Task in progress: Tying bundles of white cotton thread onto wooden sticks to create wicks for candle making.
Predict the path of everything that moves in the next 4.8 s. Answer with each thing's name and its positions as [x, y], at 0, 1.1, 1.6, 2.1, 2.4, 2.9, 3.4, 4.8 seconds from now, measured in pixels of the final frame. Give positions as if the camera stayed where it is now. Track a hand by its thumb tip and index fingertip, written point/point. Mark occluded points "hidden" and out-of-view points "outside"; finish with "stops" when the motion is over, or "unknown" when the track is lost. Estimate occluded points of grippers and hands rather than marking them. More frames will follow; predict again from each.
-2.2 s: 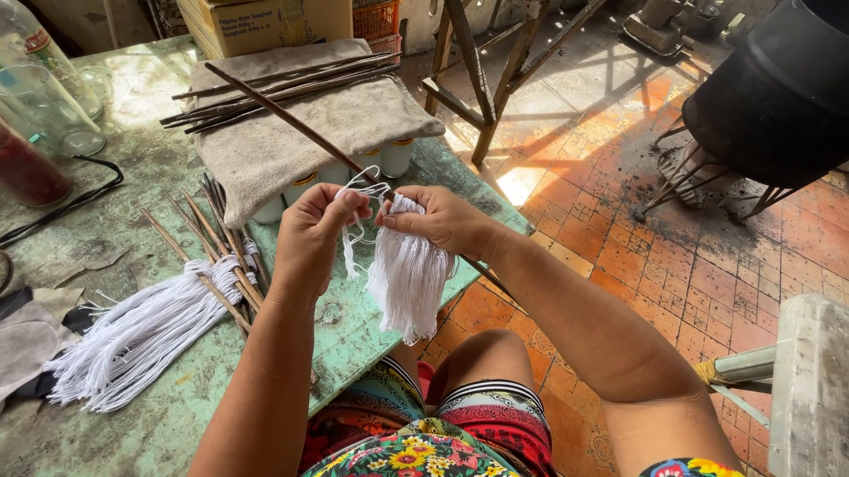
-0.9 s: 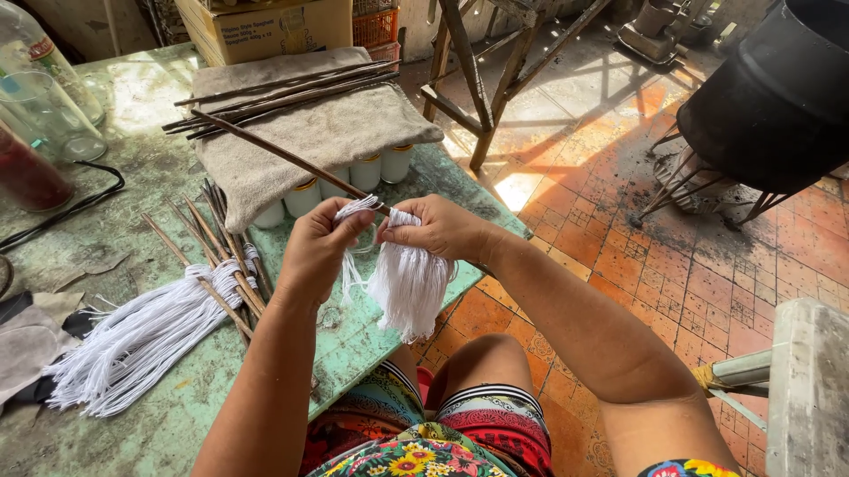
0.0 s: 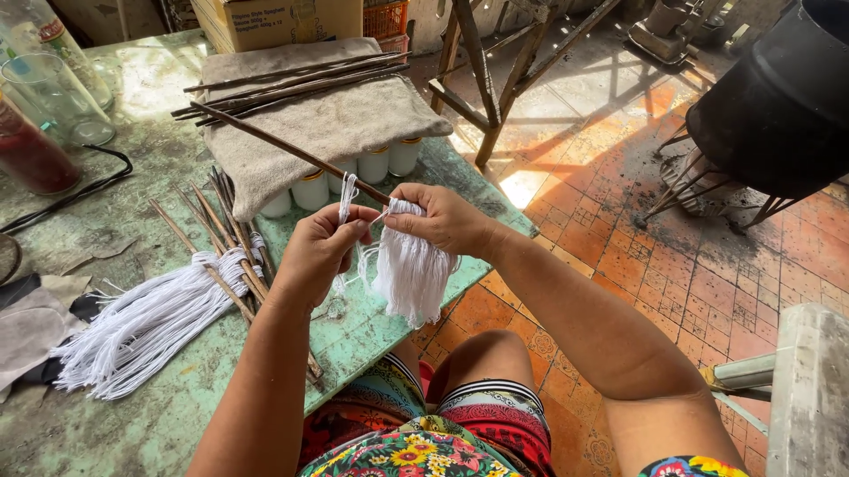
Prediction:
long brown wooden stick: [358, 184] [362, 173] [365, 169] [368, 171] [369, 171] [366, 172] [368, 172] [361, 180]
left hand: [374, 224]/[376, 216] [363, 200]/[365, 201] [378, 220]/[375, 219] [362, 200]/[369, 207] [381, 206]/[380, 207] [338, 187]/[346, 198] [359, 201]/[360, 204] [377, 223]/[376, 226]

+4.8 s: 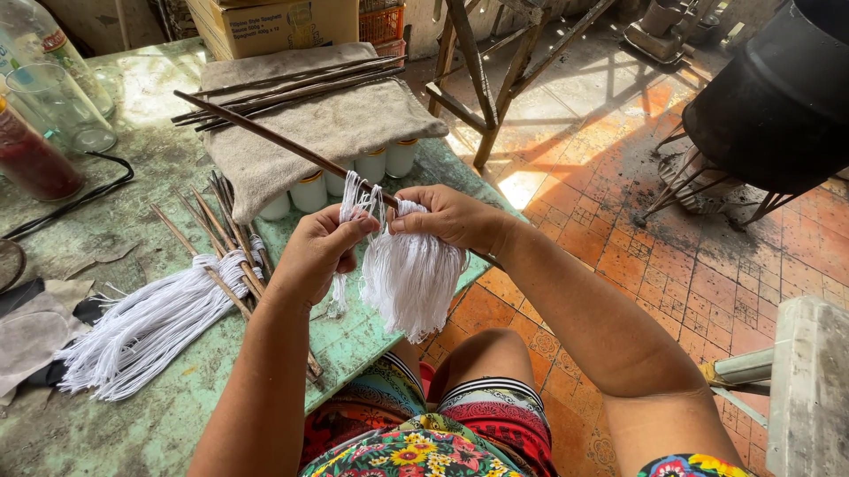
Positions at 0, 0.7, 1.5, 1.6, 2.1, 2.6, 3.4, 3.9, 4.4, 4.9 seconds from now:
long brown wooden stick: [356, 180] [414, 204] [389, 253] [393, 248] [398, 238] [397, 250] [404, 275] [429, 263] [411, 279] [340, 309]
large white thread bundle: [411, 272] [424, 290] [396, 313] [395, 310] [394, 285] [399, 318] [394, 367] [403, 360] [404, 362] [353, 394]
thin dark wooden stick: hidden hidden hidden hidden [291, 89] [244, 33] [239, 53] [260, 224] [288, 310] [198, 257]
small white thread bundle: [345, 232] [321, 219] [377, 216] [385, 199] [391, 203] [392, 207] [379, 255] [404, 266] [389, 271] [239, 183]
left hand: [372, 223]/[372, 225] [306, 254]/[304, 246] [366, 175]/[377, 196] [367, 166]/[375, 191] [287, 109]/[286, 107] [262, 65]/[252, 54] [261, 58]/[242, 54] [331, 226]/[329, 230] [291, 338]/[293, 282] [195, 243]/[203, 219]
right hand: [386, 223]/[382, 222] [427, 201]/[423, 241] [381, 237]/[375, 253] [383, 228]/[375, 231] [398, 216]/[396, 219] [397, 232]/[390, 198] [409, 246]/[352, 224] [442, 236]/[387, 221] [413, 239]/[378, 243] [333, 284]/[323, 249]

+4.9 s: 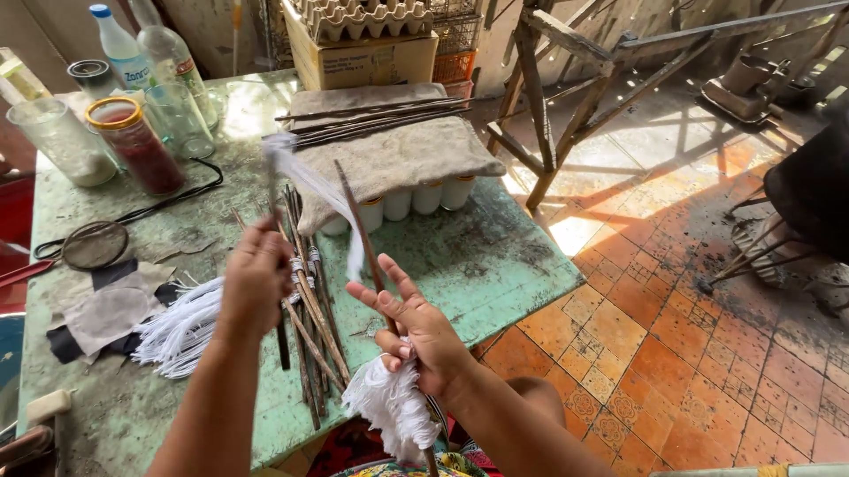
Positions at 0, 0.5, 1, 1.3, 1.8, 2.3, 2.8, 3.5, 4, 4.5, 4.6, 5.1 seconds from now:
long brown wooden stick: [389, 318] [484, 293] [489, 303] [442, 315] [419, 239] [437, 232] [433, 225] [438, 228] [459, 232] [461, 223] stops
large white thread bundle: [389, 401] [475, 342] [463, 365] [460, 361] [449, 291] [469, 313] [484, 313] [483, 319] [499, 326] [493, 320] stops
thin dark wooden stick: [276, 252] [143, 283] [291, 301] [303, 294] hidden hidden hidden hidden hidden hidden hidden hidden
small white thread bundle: [321, 192] [78, 278] [223, 299] [235, 294] hidden hidden hidden hidden hidden hidden hidden hidden
left hand: [274, 239]/[284, 220] [158, 290]/[142, 262] [303, 289]/[273, 269] [345, 238]/[368, 235] [326, 180]/[363, 192] [461, 272]/[463, 254] [441, 265]/[449, 262] [463, 283]/[455, 280] [415, 253]/[421, 252] [419, 258]/[426, 256] [417, 255]/[425, 252] [423, 244]/[432, 245]
right hand: [386, 294]/[381, 261] [485, 247]/[476, 223] [483, 256]/[472, 230] [422, 276]/[406, 251] [487, 309]/[483, 243] [480, 253]/[477, 249] [473, 263]/[470, 270] [475, 271]/[475, 280] [481, 265]/[484, 274] [481, 265]/[480, 270] stops

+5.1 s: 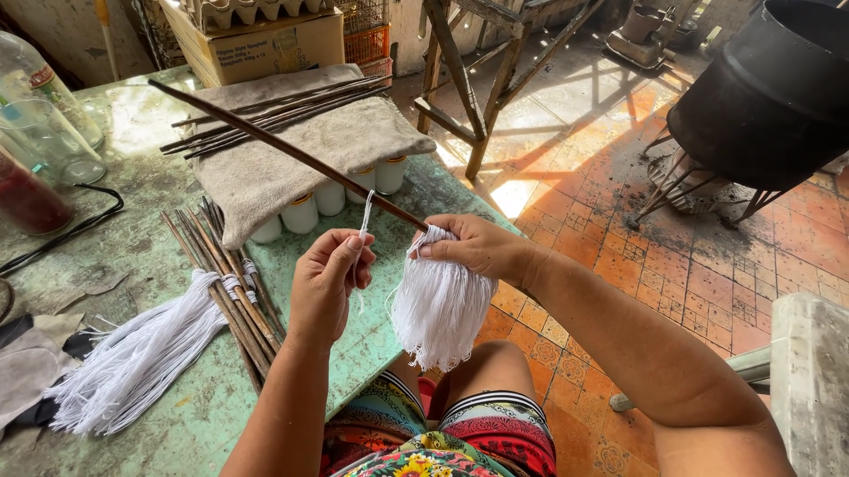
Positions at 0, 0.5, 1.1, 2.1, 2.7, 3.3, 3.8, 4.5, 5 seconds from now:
long brown wooden stick: [387, 207] [385, 208] [384, 225] [383, 219] [369, 217] [367, 214] [368, 210] [383, 212] [381, 213]
large white thread bundle: [439, 299] [436, 300] [442, 305] [442, 304] [433, 299] [425, 300] [420, 295] [436, 300] [441, 298]
small white thread bundle: [362, 241] [372, 243] [353, 260] [349, 258] [337, 252] [342, 254] [344, 244] [362, 237] [346, 239]
left hand: [356, 239]/[367, 238] [399, 258]/[399, 259] [341, 221]/[351, 226] [362, 244]/[365, 223] [393, 259]/[389, 254] [391, 265]/[396, 255] [385, 256]/[390, 256] [389, 242]/[396, 248] [382, 235]/[381, 241]
right hand: [417, 251]/[415, 253] [415, 252]/[413, 255] [410, 262]/[413, 268] [411, 258]/[415, 263] [424, 260]/[416, 238] [405, 254]/[404, 234] [398, 246]/[405, 252] [407, 249]/[414, 255] [410, 253]/[415, 258]

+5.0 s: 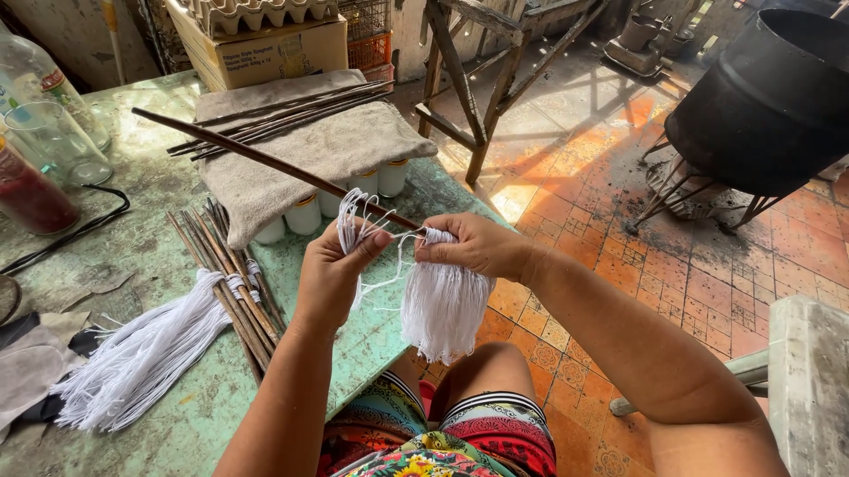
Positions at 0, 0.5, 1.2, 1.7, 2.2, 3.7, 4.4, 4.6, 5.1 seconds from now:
small white thread bundle: [350, 238] [355, 248] [367, 245] [347, 243] [363, 255] [335, 234] [357, 242] [360, 249] [337, 223]
left hand: [386, 234]/[384, 240] [387, 238]/[387, 240] [396, 242]/[400, 245] [359, 220]/[362, 223] [398, 253]/[397, 248] [346, 219]/[357, 222] [391, 246]/[393, 244] [387, 252]/[394, 250] [342, 222]/[348, 224]
right hand: [413, 252]/[418, 257] [414, 253]/[418, 255] [419, 248]/[417, 242] [415, 245]/[413, 249] [408, 249]/[406, 253] [415, 251]/[414, 244] [414, 248]/[413, 246] [416, 246]/[412, 240] [421, 245]/[421, 250]

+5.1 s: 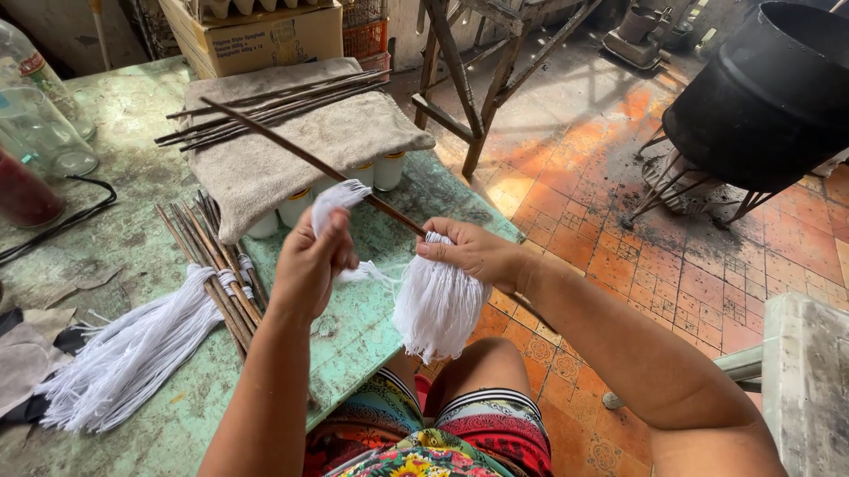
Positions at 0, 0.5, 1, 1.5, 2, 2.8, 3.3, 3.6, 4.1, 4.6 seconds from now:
long brown wooden stick: [391, 212] [442, 271] [417, 299] [435, 283] [453, 278] [445, 310] [453, 304] [464, 301] [417, 300] [444, 325]
large white thread bundle: [438, 299] [445, 350] [420, 377] [432, 347] [457, 346] [452, 418] [448, 404] [455, 397] [442, 402] [438, 403]
thin dark wooden stick: hidden hidden hidden [267, 116] [287, 96] [319, 125] [318, 275] [356, 312] [371, 243] outside
small white thread bundle: [332, 219] [386, 235] [400, 274] [409, 267] [424, 269] [428, 295] [434, 296] [437, 301] [390, 238] outside
left hand: [337, 218]/[344, 220] [311, 253]/[315, 224] [394, 215]/[398, 242] [259, 132]/[271, 124] [279, 104]/[282, 110] [353, 158]/[352, 156] [409, 279]/[407, 274] [417, 350]/[405, 326] [368, 259]/[377, 244] outside
right hand: [419, 242]/[418, 247] [452, 276]/[446, 299] [410, 296]/[403, 293] [430, 266]/[429, 238] [453, 262]/[449, 228] [451, 297]/[414, 267] [481, 278]/[426, 262] [472, 271]/[438, 264] [423, 281]/[415, 248] [425, 291]/[406, 262]

